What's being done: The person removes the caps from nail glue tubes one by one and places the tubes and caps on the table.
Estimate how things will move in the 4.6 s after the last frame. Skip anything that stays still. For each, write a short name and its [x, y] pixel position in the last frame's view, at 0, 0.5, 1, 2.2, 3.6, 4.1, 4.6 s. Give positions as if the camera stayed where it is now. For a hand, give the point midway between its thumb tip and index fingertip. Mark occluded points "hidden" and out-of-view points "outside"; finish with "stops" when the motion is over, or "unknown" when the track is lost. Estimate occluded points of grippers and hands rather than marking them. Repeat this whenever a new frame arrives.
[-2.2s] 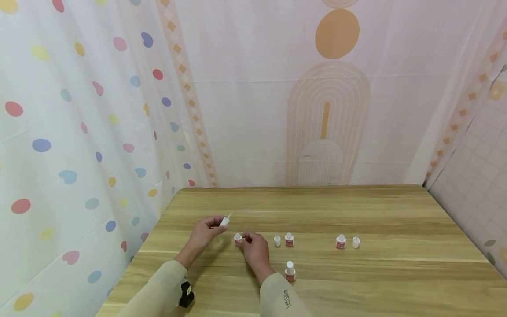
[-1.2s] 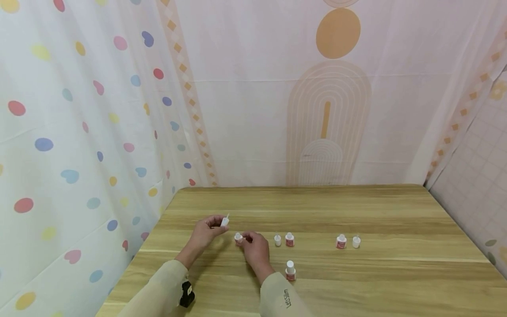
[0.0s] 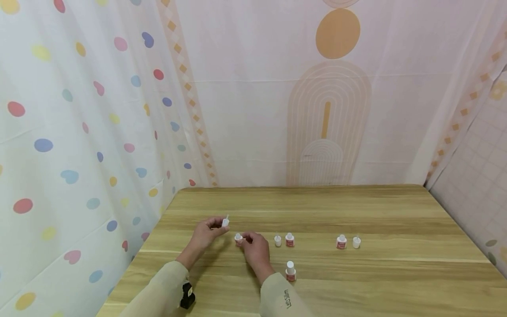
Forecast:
white nail glue brush cap: [226, 223] [225, 223] [224, 223] [225, 232] [227, 237] stops
left hand: [217, 222] [217, 222] [216, 224] [216, 234] [219, 238] stops

